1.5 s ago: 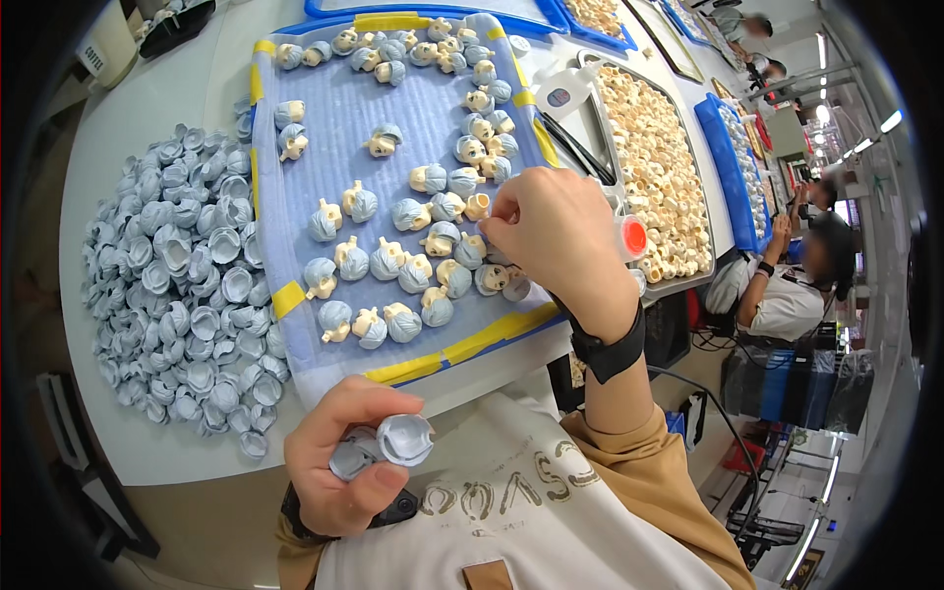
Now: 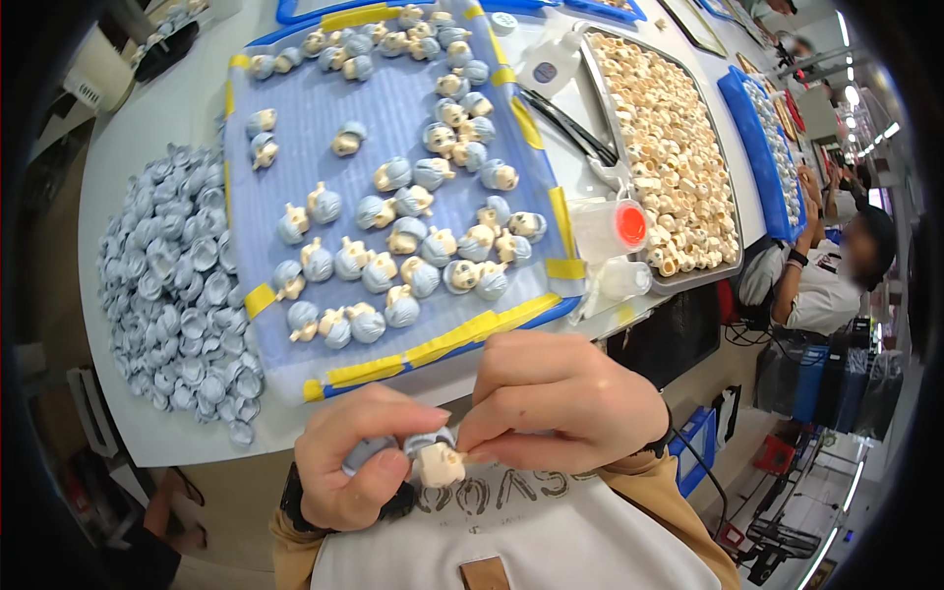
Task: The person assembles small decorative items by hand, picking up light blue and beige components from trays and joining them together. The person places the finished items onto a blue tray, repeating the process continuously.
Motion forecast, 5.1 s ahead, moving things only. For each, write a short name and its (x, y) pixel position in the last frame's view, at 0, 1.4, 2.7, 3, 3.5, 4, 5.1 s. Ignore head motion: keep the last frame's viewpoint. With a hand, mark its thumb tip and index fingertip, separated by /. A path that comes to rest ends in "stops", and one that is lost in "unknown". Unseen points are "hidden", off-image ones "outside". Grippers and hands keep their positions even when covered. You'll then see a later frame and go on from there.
beige doll head: (440, 465) (464, 442) (444, 424) (447, 402) (453, 366) (458, 332) hidden
light blue hair shell: (428, 441) (450, 431) (447, 407) hidden hidden hidden hidden
bunch of light blue hair shells: (366, 453) (394, 453) (390, 435) (384, 436) (373, 436) (234, 426) (302, 479)
left hand: (399, 457)/(428, 414) (483, 469)/(474, 390) (460, 444)/(442, 376) (452, 470)/(414, 337) (440, 459)/(420, 374) (215, 449)/(243, 364) (341, 489)/(351, 461)
right hand: (479, 458)/(468, 443) (495, 437)/(491, 422) (475, 435)/(462, 406) (455, 433)/(422, 415) (437, 439)/(424, 405) (439, 364)/(444, 294) (403, 273)/(362, 226)

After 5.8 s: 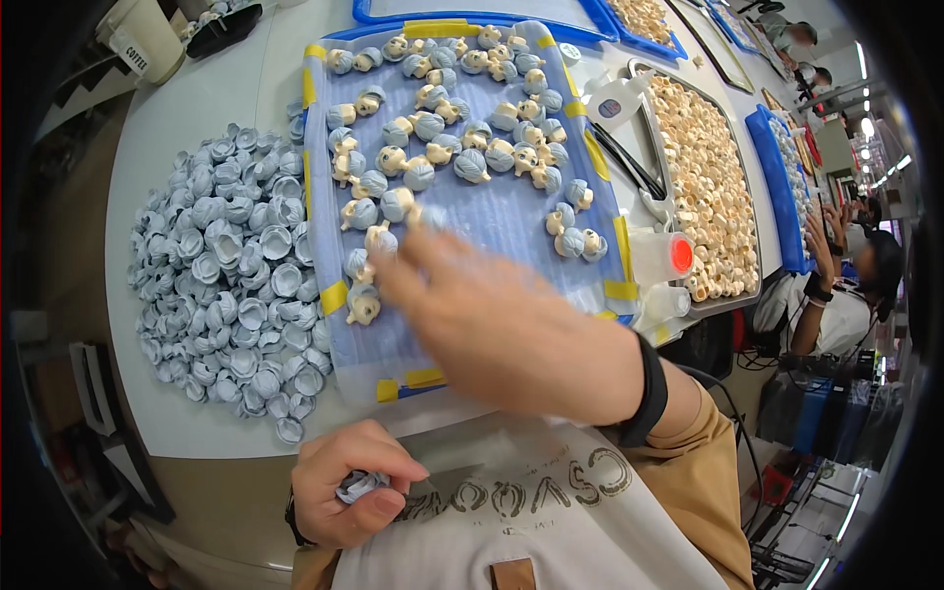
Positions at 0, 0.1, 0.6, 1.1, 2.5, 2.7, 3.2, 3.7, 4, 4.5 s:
bunch of light blue hair shells: (360, 485) (357, 484) (348, 479) (350, 448) (337, 510) (384, 518) (453, 457) (464, 446) (486, 442) (489, 433)
beige doll head: hidden hidden hidden hidden hidden hidden (725, 241) (770, 262) (555, 436) (624, 361)
light blue hair shell: hidden hidden hidden hidden hidden hidden hidden (485, 443) (497, 439) (500, 430)
doll head with blue hair: (363, 304) (377, 225) stops
left hand: (399, 495)/(411, 466) (393, 493)/(406, 464) (384, 493)/(386, 459) (357, 465)/(359, 427) (320, 555)/(344, 476) (391, 556)/(405, 492) (430, 465)/(463, 426) (474, 454)/(483, 418) (510, 448)/(520, 427) (500, 432)/(505, 422)
right hand: (433, 318)/(409, 281) (448, 279)/(430, 245) (472, 267)/(444, 221) (519, 236)/(483, 215) (437, 271)/(429, 234) (546, 378)/(530, 314) (727, 249)/(729, 222) (762, 262)/(775, 240) (544, 456)/(562, 414) (554, 442)/(555, 400)

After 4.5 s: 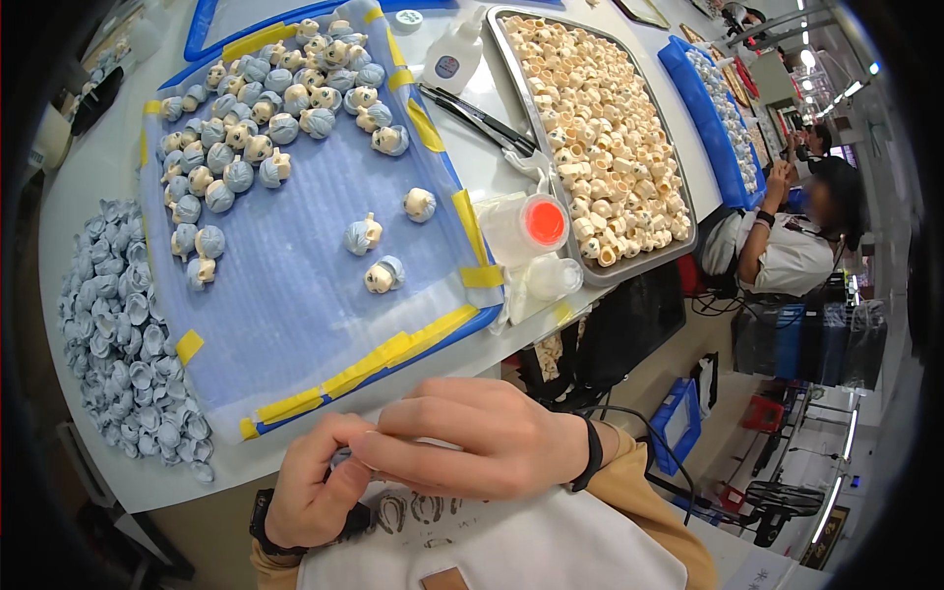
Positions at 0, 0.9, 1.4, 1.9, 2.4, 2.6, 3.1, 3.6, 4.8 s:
bunch of light blue hair shells: (342, 464) (338, 449) (329, 452) (319, 456) (305, 461) (315, 448) (319, 457) (322, 465) hidden
beige doll head: (462, 382) (570, 224) (552, 219) (565, 222) (569, 231) (440, 470) (400, 442) (370, 418) (310, 316)
light blue hair shell: (354, 460) (351, 443) (351, 448) (350, 453) (349, 460) (361, 446) (351, 456) (355, 424) (325, 320)
left hand: (359, 461)/(375, 446) (351, 466)/(366, 420) unknown
right hand: (412, 471)/(375, 436) (590, 238)/(581, 207) (571, 234)/(563, 198) (579, 234)/(579, 202) (584, 255)/(586, 217) (469, 442)/(451, 421) (382, 455)/(345, 421) (350, 434)/(382, 383) (407, 464)/(387, 429)

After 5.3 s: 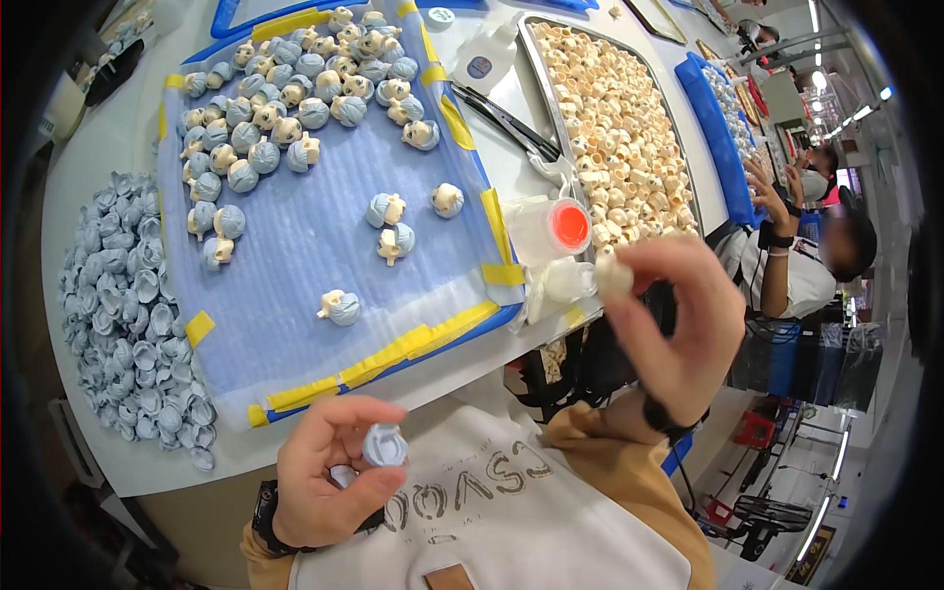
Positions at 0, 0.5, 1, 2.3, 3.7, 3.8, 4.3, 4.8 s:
beige doll head: (612, 276) (581, 229) (576, 224) (415, 437) (247, 250) stops
light blue hair shell: (385, 445) (328, 432) (291, 427) (396, 427) (248, 266) stops
beige doll head: hidden hidden hidden hidden hidden hidden (637, 178) (662, 188)
light blue hair shell: hidden hidden hidden (335, 444) (352, 437) (361, 440) (359, 441) (372, 450)
left hand: (402, 479)/(387, 396) (322, 462)/(338, 398) (277, 457)/(294, 369) (400, 457)/(390, 390) (345, 459)/(321, 368) (364, 466)/(333, 374) (365, 471)/(354, 405) (373, 479)/(374, 422)
right hand: (604, 300)/(614, 263) (599, 240)/(595, 218) (581, 240)/(588, 213) (434, 449)/(429, 412) (641, 187)/(642, 179) (640, 185)/(640, 177) (645, 189)/(637, 178) (654, 197)/(660, 181)

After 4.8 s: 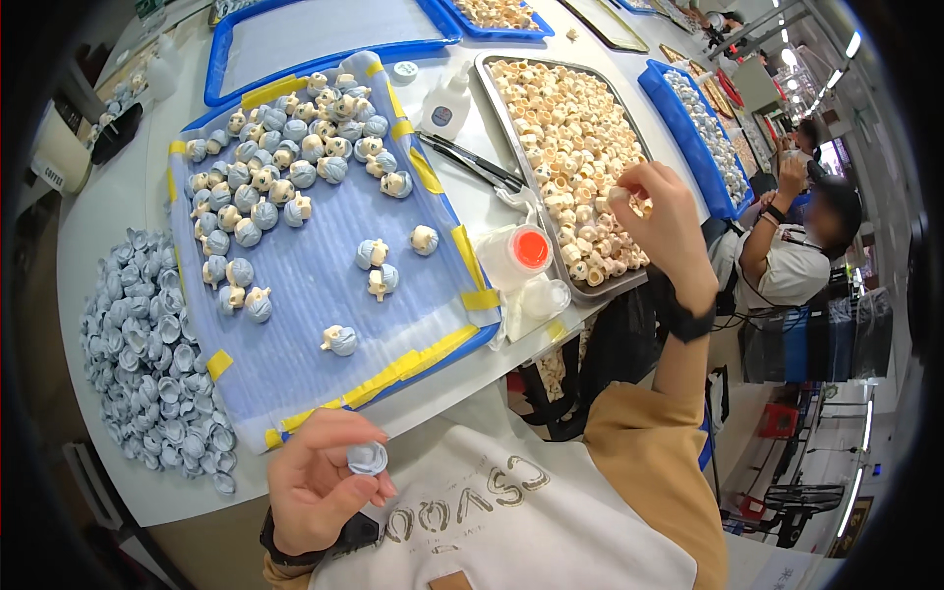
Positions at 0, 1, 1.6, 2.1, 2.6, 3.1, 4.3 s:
beige doll head: (619, 196) (542, 316) (542, 249) (554, 248) (411, 435) (403, 426) (341, 317)
light blue hair shell: (367, 459) (370, 437) (374, 439) (365, 431) (393, 430) (390, 432) (348, 328)
left hand: (370, 484)/(368, 435) (373, 466)/(379, 435) (369, 463)/(356, 410) (366, 456)/(350, 397) (369, 442)/(381, 412) (349, 417)/(378, 412) (227, 466)/(167, 470)
right hand: (613, 206)/(617, 190) (544, 341)/(533, 296) (552, 260)/(538, 233) (550, 270)/(561, 236) (423, 453)/(403, 419) (395, 441)/(377, 393) (419, 353)/(387, 285)

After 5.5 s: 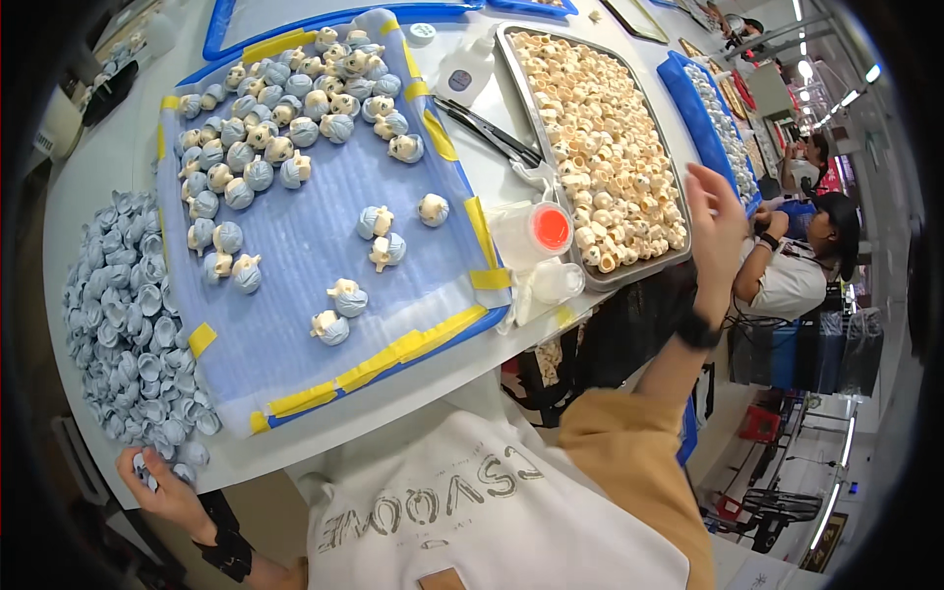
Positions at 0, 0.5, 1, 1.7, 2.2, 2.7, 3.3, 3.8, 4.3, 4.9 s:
bunch of light blue hair shells: (150, 469) (221, 504) (296, 429) (283, 426) (280, 426) (245, 433) (262, 432) (314, 422) (300, 425) (317, 434)
beige doll head: hidden (659, 187) (398, 447) (356, 419) (340, 430) (573, 232) (556, 229) (433, 415) (377, 420) (383, 416)
light blue hair shell: hidden hidden (307, 422) (330, 407) (326, 413) (293, 422) (311, 423) (384, 410) (358, 415) (385, 435)
left hand: (141, 450)/(134, 446) (168, 484)/(226, 512) (317, 418)/(345, 425) (315, 432)/(317, 380) (305, 435)/(315, 383) (259, 442)/(271, 374) (288, 447)/(302, 388) (363, 434)/(372, 380) (349, 429)/(337, 364) (358, 420)/(375, 373)
right hand: (692, 177)/(691, 166) (653, 187)/(658, 173) (392, 477)/(370, 428) (369, 426)/(339, 394) (367, 437)/(338, 404) (589, 240)/(583, 212) (561, 245)/(566, 213) (443, 437)/(433, 382) (396, 444)/(375, 390) (374, 452)/(385, 393)

